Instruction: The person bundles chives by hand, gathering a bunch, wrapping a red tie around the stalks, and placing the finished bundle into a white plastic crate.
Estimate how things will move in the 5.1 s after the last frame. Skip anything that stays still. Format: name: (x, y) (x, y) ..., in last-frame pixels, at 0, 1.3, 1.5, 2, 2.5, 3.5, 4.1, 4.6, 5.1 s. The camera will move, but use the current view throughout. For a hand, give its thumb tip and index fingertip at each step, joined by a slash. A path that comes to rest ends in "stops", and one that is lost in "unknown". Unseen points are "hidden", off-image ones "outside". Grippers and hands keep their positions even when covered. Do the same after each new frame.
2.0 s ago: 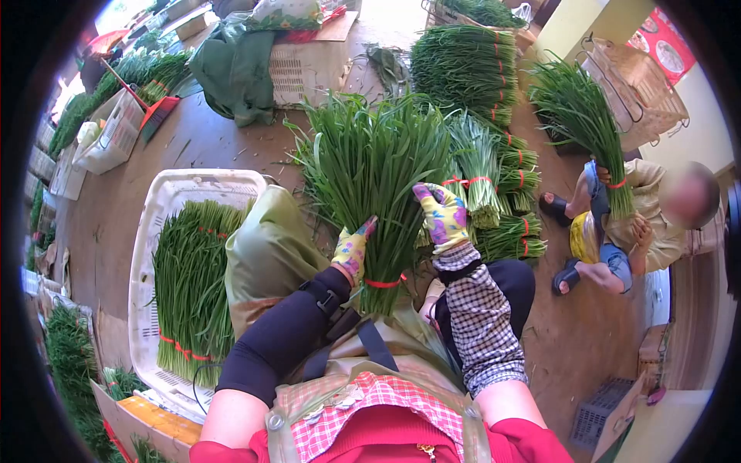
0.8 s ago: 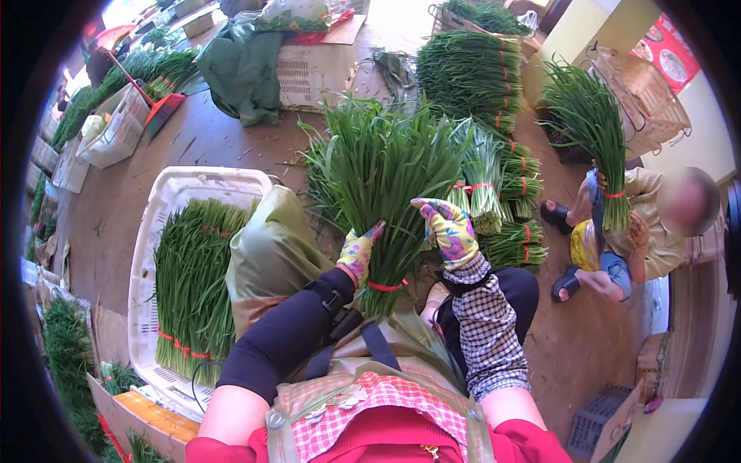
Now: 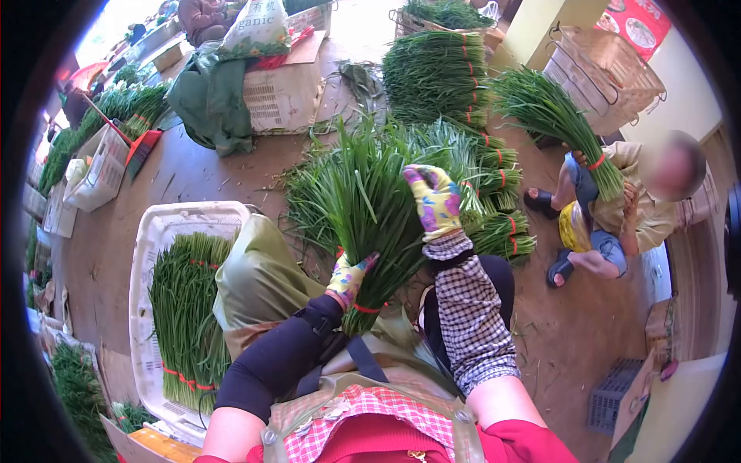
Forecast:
chive bundle with red tie: (370, 220) (371, 217) (366, 219) (360, 215) (366, 221) (388, 221) (386, 220) (368, 221) (368, 225)
left hand: (374, 255)/(371, 244) (363, 247)/(364, 240) (351, 238)/(360, 240) (346, 237)/(353, 239) (356, 247)/(357, 245) (359, 244)/(374, 247) (359, 244)/(370, 247) (360, 244)/(364, 245) (360, 246)/(361, 248)
right hand: (407, 172)/(411, 169) (382, 239)/(381, 218) (396, 214)/(403, 200) (378, 226)/(382, 211) (373, 214)/(387, 192) (401, 210)/(407, 193) (403, 210)/(409, 186) (406, 209)/(404, 191) (392, 217)/(392, 188)

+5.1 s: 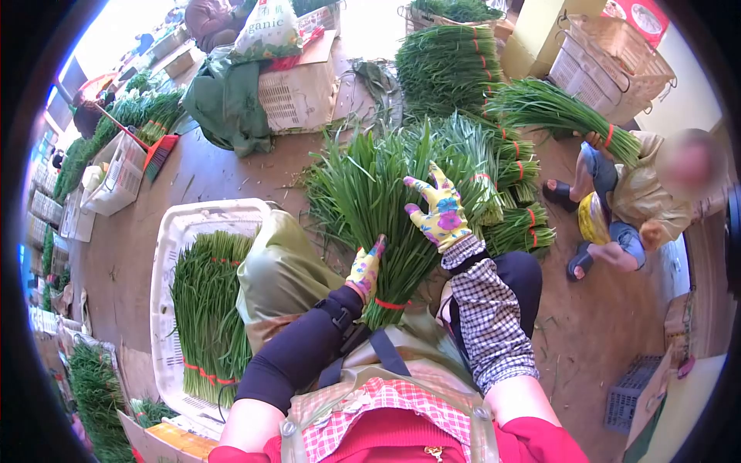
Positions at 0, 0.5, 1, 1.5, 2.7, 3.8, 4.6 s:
chive bundle with red tie: (388, 218) (387, 218) (392, 209) (399, 201) (387, 215) (393, 220) (391, 221)
left hand: (380, 238)/(382, 241) (382, 237)/(382, 238) (370, 230)/(381, 232) (395, 243)/(384, 224) (375, 237)/(379, 229) (383, 245)/(382, 234) (386, 243)/(386, 234)
right hand: (411, 208)/(410, 180) (421, 187)/(423, 182) (431, 208)/(424, 199) (405, 216)/(415, 195) (407, 206)/(408, 189) (411, 198)/(411, 194) (405, 197)/(411, 189)

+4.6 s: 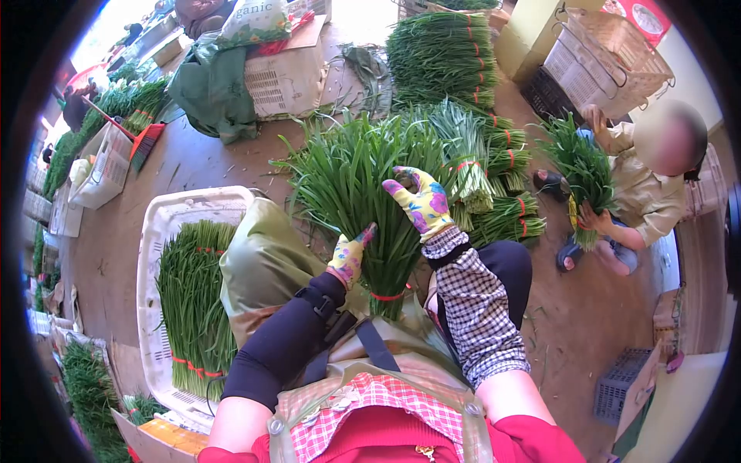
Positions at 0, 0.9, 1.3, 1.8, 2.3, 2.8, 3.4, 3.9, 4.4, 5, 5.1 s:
chive bundle with red tie: (376, 208) (369, 202) (353, 194) (376, 192) (332, 190) (362, 185) (366, 190) (361, 192) (345, 184) (370, 193) (365, 191)
left hand: (372, 230)/(371, 222) (363, 226)/(365, 216) (327, 211)/(344, 205) (333, 193)/(333, 196) (337, 204)/(351, 197) (345, 213)/(355, 206) (341, 208)/(360, 209) (341, 211)/(358, 216) (323, 199)/(347, 197) (342, 207)/(360, 207) (338, 206)/(357, 206)
right hand: (391, 183)/(398, 175) (399, 199)/(405, 181) (402, 238)/(418, 203) (402, 226)/(390, 223) (377, 243)/(385, 204) (386, 199)/(391, 185) (395, 190)/(397, 188) (431, 173)/(453, 156) (413, 207)/(411, 227) (448, 176)/(428, 176) (469, 171)/(442, 169)

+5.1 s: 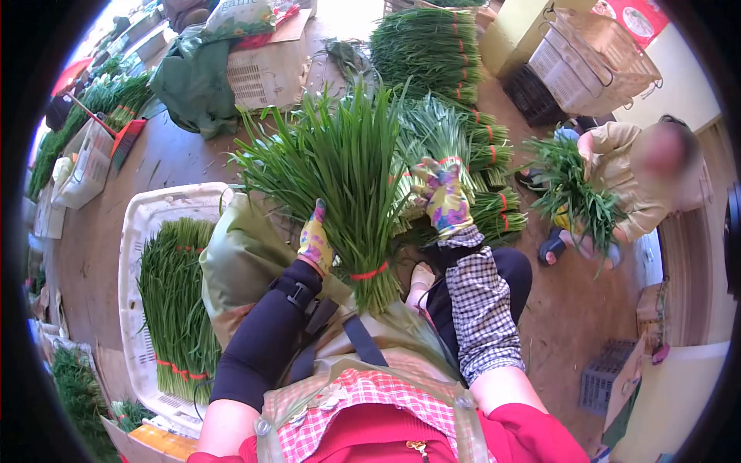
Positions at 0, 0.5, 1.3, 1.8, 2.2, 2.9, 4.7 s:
chive bundle with red tie: (347, 185) (335, 180) (349, 185) (362, 190) (360, 190) (337, 189) (365, 190)
left hand: (320, 201)/(339, 201) (312, 198)/(332, 194) (319, 201)/(340, 200) (329, 203)/(345, 200) (330, 204)/(345, 203) (322, 205)/(341, 205) (361, 228)/(352, 210)
right hand: (454, 165)/(426, 163) (428, 191)/(418, 209) (408, 197)/(401, 204) (439, 186)/(433, 186) (454, 178)/(448, 175) (376, 222)/(377, 205) (393, 95)/(390, 92)

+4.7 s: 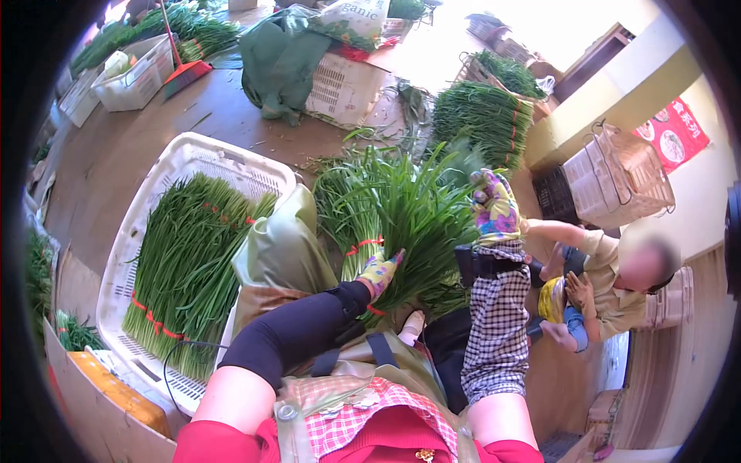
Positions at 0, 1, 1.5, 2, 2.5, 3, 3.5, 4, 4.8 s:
chive bundle with red tie: (415, 231) (413, 244) (408, 240) (429, 245) (420, 242) (425, 240) (422, 244) (416, 244) (413, 239)
left hand: (399, 261)/(395, 243) (379, 250)/(398, 245) (396, 252)/(406, 252) (406, 259)/(409, 251) (403, 257)/(403, 250) (398, 257)/(405, 252) (400, 256)/(408, 252) (396, 273)/(400, 255) (394, 256)/(400, 255)
right hand: (489, 174)/(486, 170) (386, 202)/(387, 182) (371, 186)/(378, 181) (382, 199)/(382, 189) (406, 214)/(402, 205) (428, 298)/(420, 279) (421, 218)/(431, 212) (430, 218)/(431, 214) (467, 221)/(469, 218)

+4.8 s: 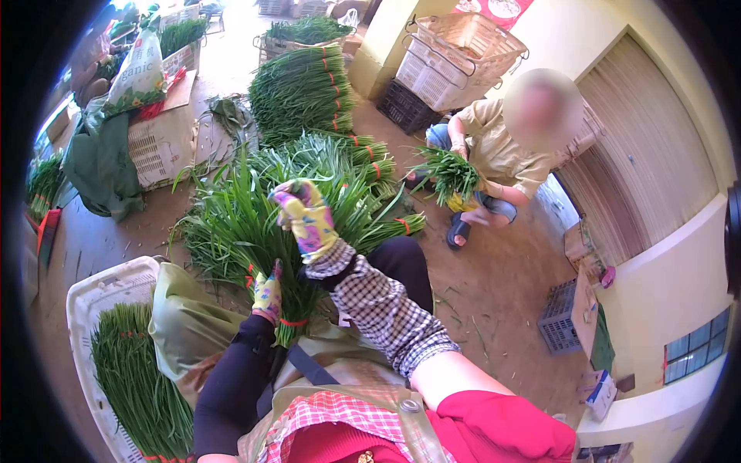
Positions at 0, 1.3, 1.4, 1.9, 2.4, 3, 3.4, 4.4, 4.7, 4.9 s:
chive bundle with red tie: (276, 237) (282, 242) (283, 242) (267, 241) (277, 232) (272, 229) (268, 232) (242, 231) stops
left hand: (270, 264)/(276, 258) (268, 268)/(276, 255) (267, 268)/(277, 255) (268, 264)/(273, 252) (260, 262)/(266, 253) (270, 259)/(265, 250) (264, 261)/(260, 246) (225, 245)/(234, 249) (223, 240)/(234, 240) (233, 233)/(208, 227)
right hand: (279, 197)/(281, 193) (266, 213)/(278, 197) (268, 211)/(277, 198) (270, 201)/(272, 201) (289, 263)/(280, 259) (281, 231)/(293, 209) (287, 231)/(291, 219) (290, 290)/(307, 237) (280, 299)/(288, 246) (275, 263)/(273, 240)

